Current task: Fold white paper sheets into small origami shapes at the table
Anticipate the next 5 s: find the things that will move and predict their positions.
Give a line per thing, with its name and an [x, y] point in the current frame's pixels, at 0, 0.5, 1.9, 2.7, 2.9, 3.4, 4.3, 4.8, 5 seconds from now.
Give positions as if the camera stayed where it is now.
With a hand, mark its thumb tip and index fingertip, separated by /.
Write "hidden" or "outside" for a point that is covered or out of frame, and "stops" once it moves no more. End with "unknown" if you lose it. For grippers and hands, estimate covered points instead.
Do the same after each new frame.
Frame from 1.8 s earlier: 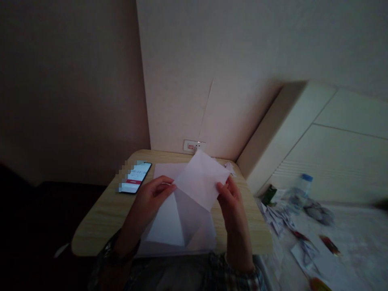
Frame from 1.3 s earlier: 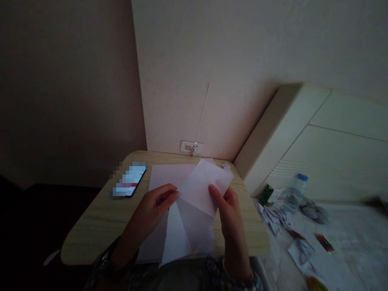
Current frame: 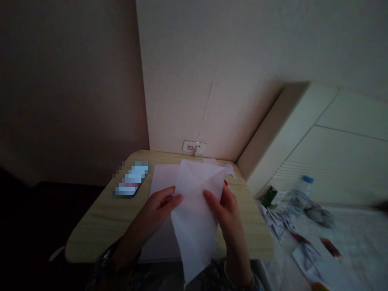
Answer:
creased white paper sheet: [196, 209] [189, 208] [188, 208] [192, 198] [195, 200] [191, 193] [187, 212] [183, 206] [183, 208]
left hand: [187, 195]/[184, 203] [182, 192]/[182, 195] [167, 180]/[166, 182] [180, 189]/[166, 173] [184, 193]/[171, 168] [178, 191]/[184, 186] [182, 190]/[180, 188] [178, 186]/[167, 164] [177, 187]/[174, 169]
right hand: [205, 190]/[205, 185] [197, 196]/[199, 183] [201, 202]/[198, 195] [206, 192]/[212, 172] [209, 190]/[212, 181] [207, 190]/[204, 187] [203, 191]/[203, 197] [202, 197]/[207, 174] [203, 200]/[213, 169]

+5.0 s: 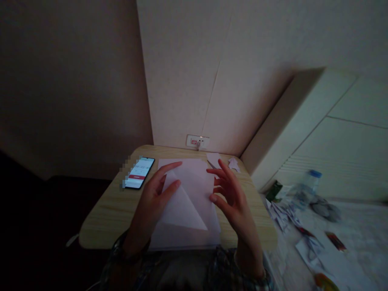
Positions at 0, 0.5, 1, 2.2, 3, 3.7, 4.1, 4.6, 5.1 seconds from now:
creased white paper sheet: [188, 200] [189, 198] [190, 199] [184, 197] [195, 196] [193, 210] [194, 219] [198, 222] [200, 213]
left hand: [182, 180]/[178, 163] [179, 178]/[182, 169] [182, 181]/[183, 167] [173, 170]/[182, 170] [179, 177]/[192, 179] [184, 182]/[180, 193] unknown
right hand: [208, 193]/[218, 162] [214, 188]/[209, 179] [210, 191]/[209, 175] [199, 234]/[194, 190] [221, 188]/[215, 188] [213, 190]/[210, 186] [218, 192]/[215, 198] [223, 196]/[206, 198] [220, 197]/[213, 177]

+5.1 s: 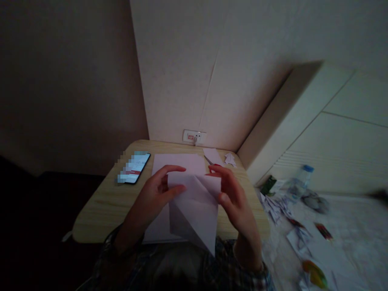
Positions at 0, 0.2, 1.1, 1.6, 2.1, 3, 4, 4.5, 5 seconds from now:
creased white paper sheet: [195, 206] [193, 205] [196, 208] [193, 202] [192, 196] [182, 183] [189, 207] [194, 207] [191, 205]
left hand: [188, 185]/[184, 171] [186, 182]/[182, 171] [188, 205]/[190, 181] [189, 202]/[190, 186] [184, 187]/[179, 173] [169, 172]/[168, 176] [190, 192]/[189, 199] [192, 193]/[189, 199] [187, 190]/[186, 196]
right hand: [215, 190]/[208, 170] [200, 190]/[199, 184] [197, 191]/[197, 199] [200, 188]/[200, 198] [211, 181]/[212, 192] [202, 184]/[204, 183] [198, 186]/[198, 191] [207, 183]/[208, 192] [204, 184]/[202, 190]

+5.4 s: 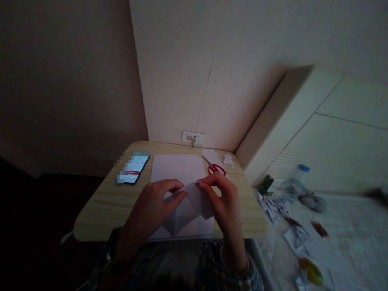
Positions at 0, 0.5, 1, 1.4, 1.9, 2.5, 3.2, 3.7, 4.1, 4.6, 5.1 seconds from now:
creased white paper sheet: [189, 205] [188, 201] [175, 200] [176, 187] [184, 195] [186, 193] [176, 190] [190, 198] [191, 198] [175, 187] [175, 191]
left hand: [185, 191]/[185, 194] [184, 186]/[185, 192] [162, 177]/[162, 182] [156, 170]/[157, 175] [175, 178]/[180, 178] [183, 180]/[187, 185] [169, 178]/[172, 181] [160, 177]/[163, 179] [182, 187]/[183, 178] [164, 168]/[163, 167] [166, 169]/[166, 165]
right hand: [200, 181]/[200, 188] [192, 187]/[191, 191] [201, 185]/[200, 189] [203, 180]/[203, 173] [197, 181]/[198, 186] [191, 183]/[189, 181] [185, 182]/[185, 179] [205, 180]/[204, 183] [208, 177]/[210, 180] [203, 196]/[203, 168] [185, 214]/[171, 205]

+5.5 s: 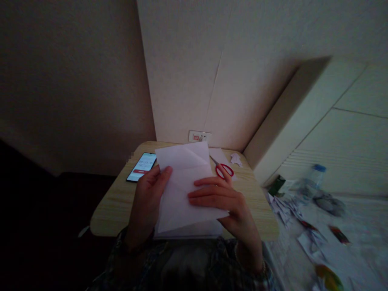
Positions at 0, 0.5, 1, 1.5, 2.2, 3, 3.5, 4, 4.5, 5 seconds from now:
creased white paper sheet: [186, 185] [191, 175] [194, 172] [198, 175] [196, 197] [197, 196] [197, 194] [195, 195] [192, 193] [189, 189]
left hand: [178, 165]/[177, 167] [173, 168]/[173, 176] [180, 173]/[180, 182] [190, 180]/[185, 170] [199, 197]/[193, 186] [203, 193]/[194, 182] [201, 190]/[189, 183] [199, 190]/[190, 184] [195, 186]/[187, 181] [195, 183]/[184, 176]
right hand: [204, 208]/[186, 204] [204, 186]/[207, 185] [203, 181]/[207, 181] [214, 176]/[224, 165] [197, 188]/[201, 192] [207, 184]/[210, 189] [211, 181]/[214, 186] [216, 179]/[219, 187] [212, 177]/[213, 184] [209, 177]/[215, 188]

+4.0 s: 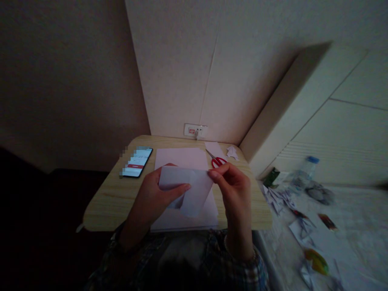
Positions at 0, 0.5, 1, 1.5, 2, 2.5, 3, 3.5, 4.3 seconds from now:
creased white paper sheet: [188, 188] [184, 186] [182, 182] [179, 178] [174, 176] [166, 168] [173, 168] [188, 171] [193, 171]
left hand: [192, 182]/[183, 177] [188, 179]/[179, 174] [187, 175]/[177, 169] [183, 172]/[169, 163] [179, 168]/[167, 161] [169, 162]/[158, 153] [173, 162]/[160, 154] [181, 175]/[175, 169] [175, 167]/[174, 176]
right hand: [209, 171]/[213, 179] [205, 169]/[207, 176] [202, 169]/[208, 181] [200, 169]/[203, 179] [197, 172]/[201, 186] [197, 170]/[195, 185] [190, 174]/[193, 180] [204, 171]/[208, 173] [210, 169]/[211, 175]

